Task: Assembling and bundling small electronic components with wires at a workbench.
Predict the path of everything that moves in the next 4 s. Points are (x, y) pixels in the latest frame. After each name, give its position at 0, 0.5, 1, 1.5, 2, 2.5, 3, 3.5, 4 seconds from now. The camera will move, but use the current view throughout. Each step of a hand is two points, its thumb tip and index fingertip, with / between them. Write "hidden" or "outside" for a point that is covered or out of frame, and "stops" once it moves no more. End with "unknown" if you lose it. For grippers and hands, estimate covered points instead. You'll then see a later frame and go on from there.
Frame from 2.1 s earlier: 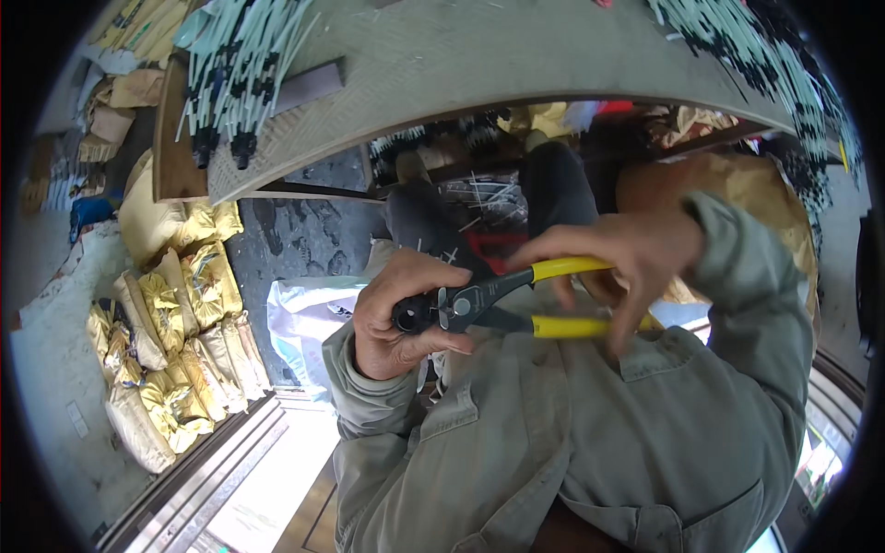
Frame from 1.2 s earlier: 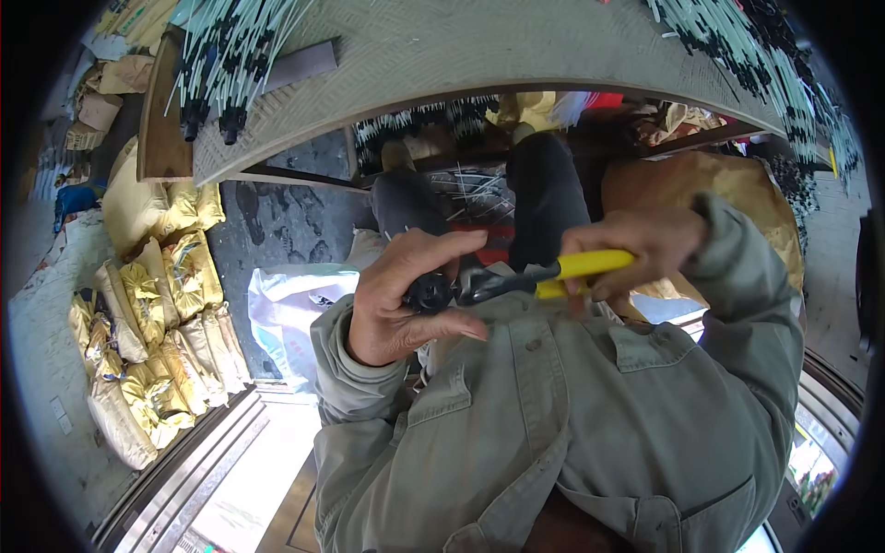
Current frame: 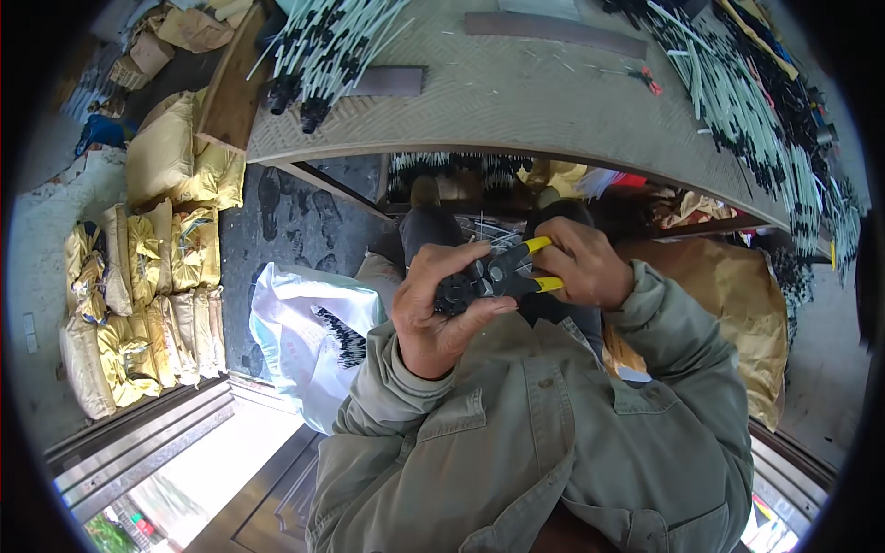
yellow-handled cutting pliers: (527, 267) (517, 215) (507, 241) (508, 277) (515, 279) (531, 282) (522, 236) (537, 289) (496, 257)
bundle of white ribs with black tips: (462, 292) (498, 290) (490, 310) (409, 329) (413, 316) (418, 316) (458, 301) (458, 295) (423, 310)
left hand: (511, 307)/(474, 249) (499, 379)/(442, 213) (524, 311)/(479, 245) (457, 318)/(440, 300) (459, 306)/(444, 291) (459, 312)/(447, 293) (485, 305)/(471, 281) (494, 294)/(468, 272) (464, 307)/(448, 290)
right hand: (537, 275)/(543, 259) (495, 243)/(483, 238) (489, 272)/(477, 271) (529, 255)/(512, 229) (516, 253)/(507, 234) (513, 307)/(509, 281) (488, 300)/(486, 280) (502, 296)/(509, 287) (498, 289)/(499, 270)

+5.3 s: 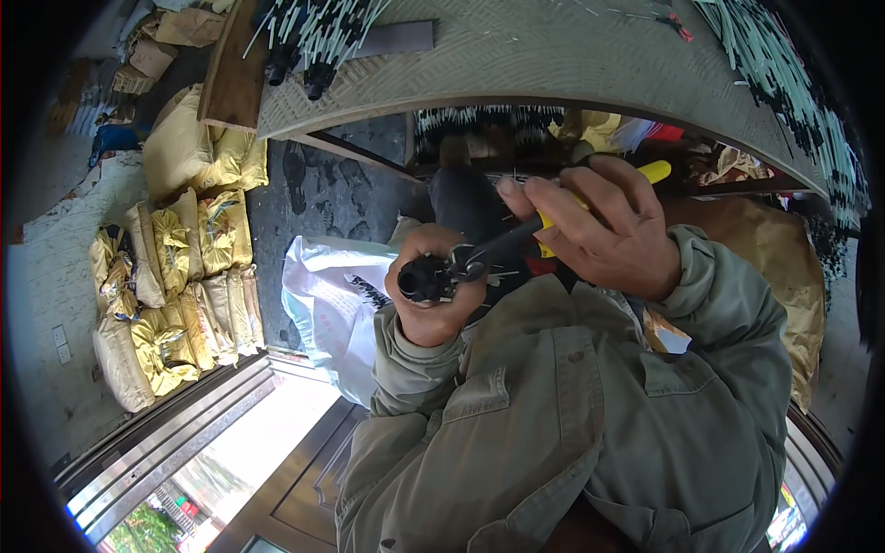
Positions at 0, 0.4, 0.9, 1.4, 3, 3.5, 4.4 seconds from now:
yellow-handled cutting pliers: (536, 231) (574, 294) (570, 273) (560, 272) (565, 265) (575, 254) (612, 259)
bundle of white ribs with black tips: (431, 279) (465, 300) (458, 292) (455, 286) (456, 290) (468, 281) (499, 281)
left hand: (477, 266)/(457, 251) (518, 320)/(495, 265) (515, 345)/(493, 256) (507, 342)/(490, 254) (519, 317)/(484, 258) (460, 321)/(463, 242) (521, 322)/(517, 248)
right hand: (546, 218)/(542, 208) (591, 308)/(606, 298) (608, 318)/(580, 243) (614, 309)/(585, 234) (597, 296)/(596, 261) (613, 283)/(603, 249) (654, 279)/(637, 233)

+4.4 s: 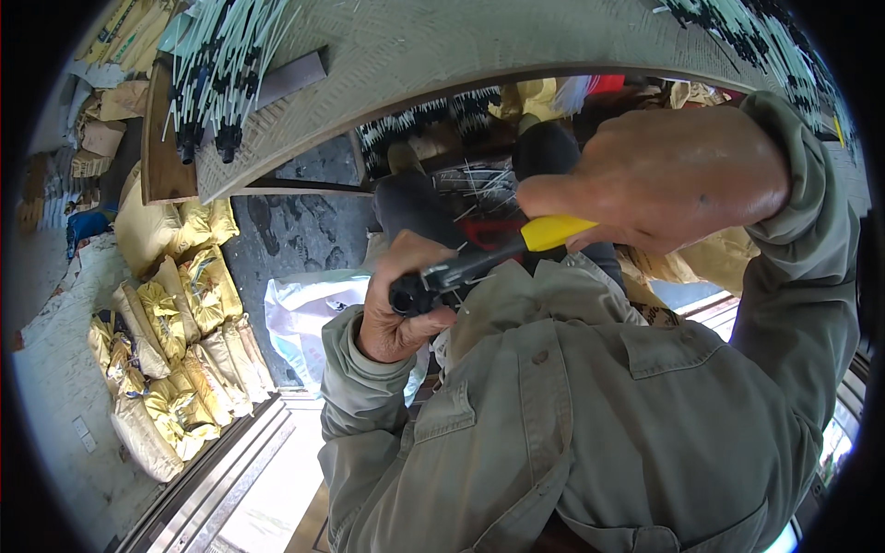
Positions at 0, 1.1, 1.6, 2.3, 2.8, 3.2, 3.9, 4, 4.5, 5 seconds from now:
yellow-handled cutting pliers: (516, 246) (499, 275) (485, 249) (490, 17) stops
bundle of white ribs with black tips: (422, 292) (397, 318) (394, 299) (391, 285) (447, 315) (481, 285) (472, 310) (475, 310) stops
left hand: (451, 328)/(436, 254) (427, 353)/(394, 273) unknown
right hand: (583, 251)/(548, 207) (545, 286)/(532, 247) (554, 260)/(531, 223) (484, 114)/(449, 56) (461, 302)/(439, 297) (470, 265)/(466, 273) (461, 298)/(476, 292) stops

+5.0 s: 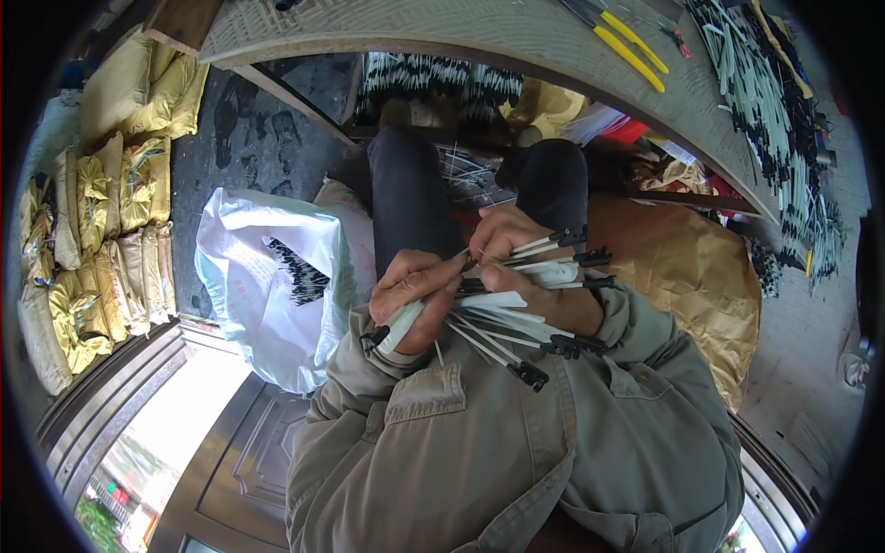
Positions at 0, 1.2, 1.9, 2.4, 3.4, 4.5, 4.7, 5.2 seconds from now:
bundle of white ribs with black tips: (487, 300) (370, 302) (409, 257) (441, 230) (399, 154) (413, 229) (418, 229) (486, 281)
single white rib with black tip: hidden hidden hidden hidden (451, 166) (733, 8) (733, 8) hidden
black plastic tubular hub: hidden hidden hidden hidden hidden hidden outside (561, 178)
left hand: (450, 281)/(458, 260) (351, 284)/(373, 261) (394, 230)/(396, 233) (450, 219)/(440, 187) (400, 154)/(367, 122) (412, 240)/(425, 203) (418, 234)/(429, 201) (480, 304)/(500, 258)
right hand: (481, 279)/(491, 277) (413, 300)/(405, 266) (430, 258)/(439, 215) (471, 199)/(468, 156) (511, 263)/(507, 251) outside outside (607, 155)/(580, 117)

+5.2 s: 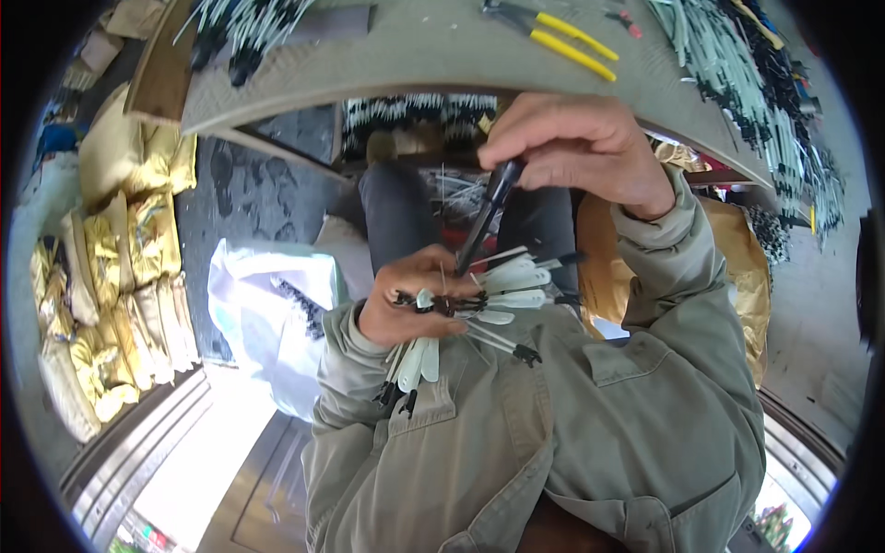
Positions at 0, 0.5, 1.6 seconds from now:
bundle of white ribs with black tips: (459, 307) (466, 339) (480, 344)
black plastic tubular hub: (489, 210) (463, 324) (475, 320)
left hand: (458, 328)/(469, 284) (465, 350)/(471, 314) (477, 340)/(453, 315)
right hand: (532, 177)/(497, 149) (556, 284)/(474, 255) (498, 322)/(489, 308)

